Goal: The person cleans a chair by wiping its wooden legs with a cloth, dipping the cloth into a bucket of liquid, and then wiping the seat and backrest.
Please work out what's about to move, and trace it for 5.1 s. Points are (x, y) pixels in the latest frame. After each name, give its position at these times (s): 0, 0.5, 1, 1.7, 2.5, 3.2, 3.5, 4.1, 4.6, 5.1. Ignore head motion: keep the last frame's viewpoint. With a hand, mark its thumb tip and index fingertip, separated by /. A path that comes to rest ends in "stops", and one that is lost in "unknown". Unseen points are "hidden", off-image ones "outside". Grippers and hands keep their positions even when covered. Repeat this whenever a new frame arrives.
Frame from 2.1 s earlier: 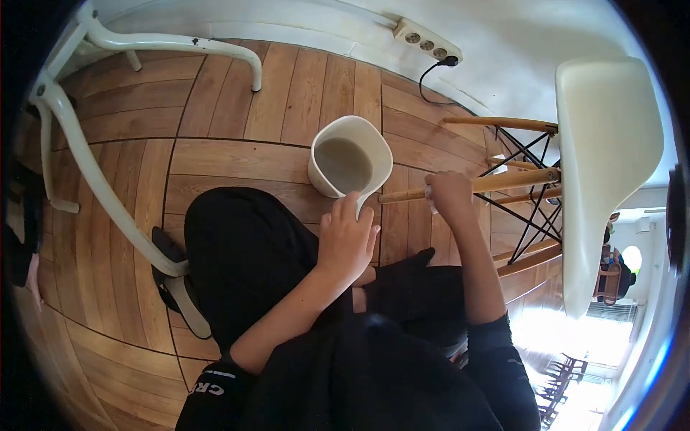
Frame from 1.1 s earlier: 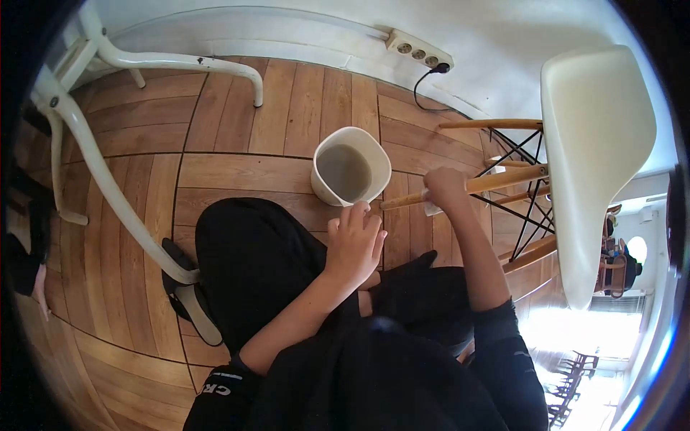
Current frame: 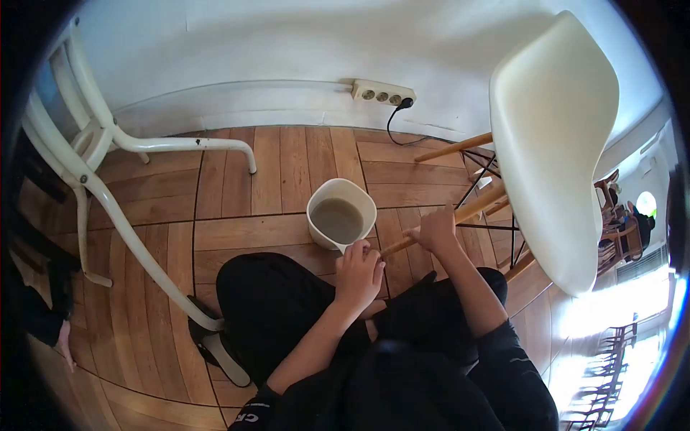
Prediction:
small white cleaning cloth: (405, 252) (430, 270) (471, 312) (583, 283) (570, 238) (555, 203) (551, 255) (559, 243) (561, 259) (540, 251)
left hand: (381, 263)/(377, 256) (395, 271)/(393, 256) (464, 233)/(466, 214) (463, 246)/(462, 221) (464, 251)/(464, 230) (469, 249)/(469, 228) (474, 245)/(474, 223) (478, 244)/(477, 221) (478, 235)/(476, 217) (488, 235)/(486, 209)
right hand: (409, 231)/(428, 227) (445, 259)/(429, 254) (500, 300)/(473, 295) (573, 315)/(578, 269) unknown

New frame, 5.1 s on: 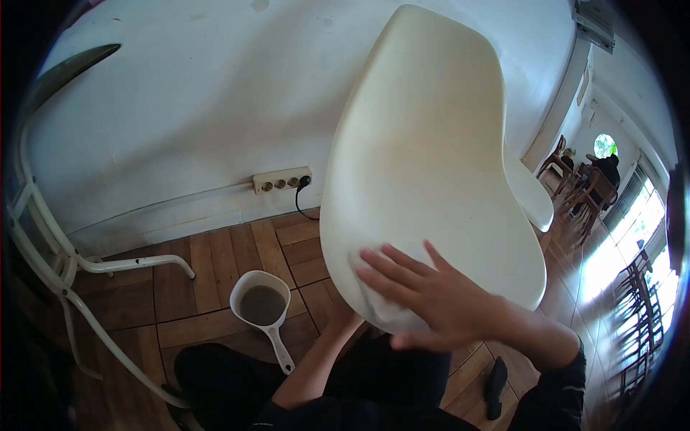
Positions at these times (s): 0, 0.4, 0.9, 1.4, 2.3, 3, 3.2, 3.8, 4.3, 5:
small white cleaning cloth: (383, 295) (347, 225) (442, 332) (385, 246) (423, 244) (499, 253) (466, 232) (445, 300) (460, 310) (519, 306)
left hand: (385, 283)/(375, 260) (382, 284)/(374, 266) (380, 284)/(375, 276) (378, 285)/(373, 269) (379, 280)/(374, 266) (377, 289)/(373, 277) (376, 288)/(372, 276) (384, 285)/(377, 271) (379, 284)/(372, 271) (378, 295)/(373, 278)
right hand: (390, 335)/(370, 260) (344, 265)/(339, 204) (445, 374)/(435, 312) (393, 281)/(387, 224) (423, 264)/(414, 230) (497, 262)/(495, 235) (458, 231)/(460, 209) (451, 325)/(438, 266) (437, 355)/(451, 278) (496, 327)/(517, 285)

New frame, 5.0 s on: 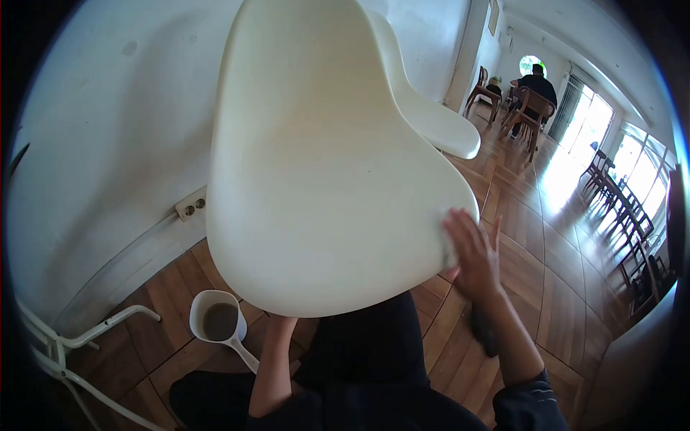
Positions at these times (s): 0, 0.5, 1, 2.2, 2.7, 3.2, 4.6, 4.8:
small white cleaning cloth: (450, 244) (317, 280) (299, 226) (357, 297) (242, 269) (418, 267) (252, 172) (250, 244)
left hand: (311, 276)/(300, 261) (308, 276)/(297, 263) (310, 274)/(299, 260) (310, 281)/(298, 266) (301, 287)/(286, 270) (309, 274)/(297, 261) stops
right hand: (431, 272)/(440, 222) (300, 354)/(304, 259) (301, 240)/(297, 203) (314, 340)/(338, 284) (235, 310)/(219, 264) (420, 276)/(409, 247) (252, 189)/(257, 160) (251, 262)/(230, 215)

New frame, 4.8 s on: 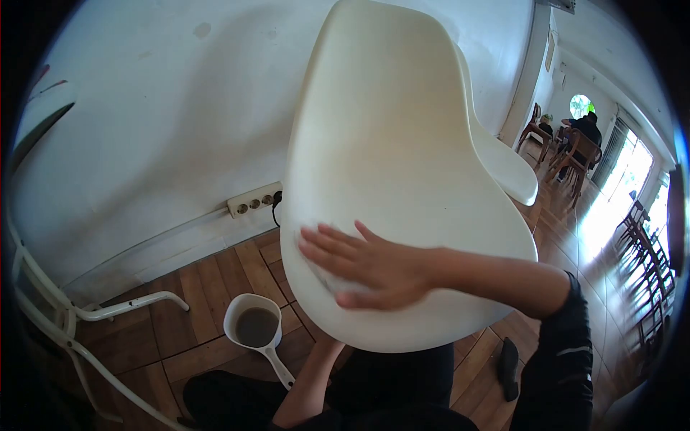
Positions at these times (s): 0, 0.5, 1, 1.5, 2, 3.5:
small white cleaning cloth: (332, 269) (478, 193) (342, 244) (472, 325) (545, 267) (431, 210)
right hand: (336, 291)/(311, 234) (467, 199)/(466, 183) (343, 266)/(335, 218) (454, 348)/(464, 298) (560, 257)/(547, 253) (439, 210)/(432, 203)

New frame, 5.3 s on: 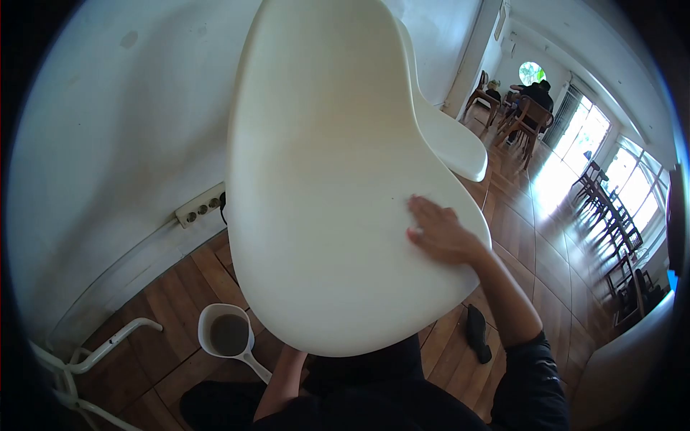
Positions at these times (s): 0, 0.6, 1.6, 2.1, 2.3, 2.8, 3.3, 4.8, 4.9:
small white cleaning cloth: (416, 220) (306, 376) (443, 211) (291, 271) (308, 298) (444, 192) (310, 301) (322, 172) (361, 160)
right hand: (407, 230)/(416, 199) (349, 364)/(315, 351) (441, 222)/(442, 196) (302, 326)/(284, 258) (320, 359)/(291, 288) (438, 205)/(444, 180) (301, 372)/(281, 293) (314, 180)/(316, 161) (354, 168)/(358, 150)

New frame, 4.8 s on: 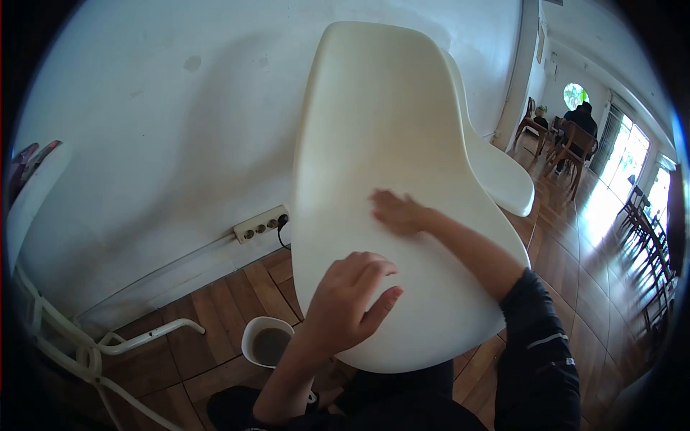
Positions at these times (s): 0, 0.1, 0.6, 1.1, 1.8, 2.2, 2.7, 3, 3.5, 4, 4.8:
small white cleaning cloth: (378, 205) (415, 194) (322, 209) (384, 180) (320, 214) (369, 181) (361, 201) (376, 127) (363, 188) (387, 166) (388, 167)
left hand: (397, 287)/(390, 273) (396, 293)/(389, 280) (399, 304)/(390, 290) (397, 305)/(387, 280) (399, 307)/(387, 281) stops
right hand: (371, 212)/(373, 194) (408, 202)/(412, 184) (316, 225)/(324, 197) (382, 192)/(382, 171) (330, 233)/(320, 213) (374, 195)/(365, 176) (376, 211)/(367, 209) (375, 137)/(372, 129) (364, 187)/(360, 183) (401, 177)/(388, 168) (397, 180)/(387, 172)

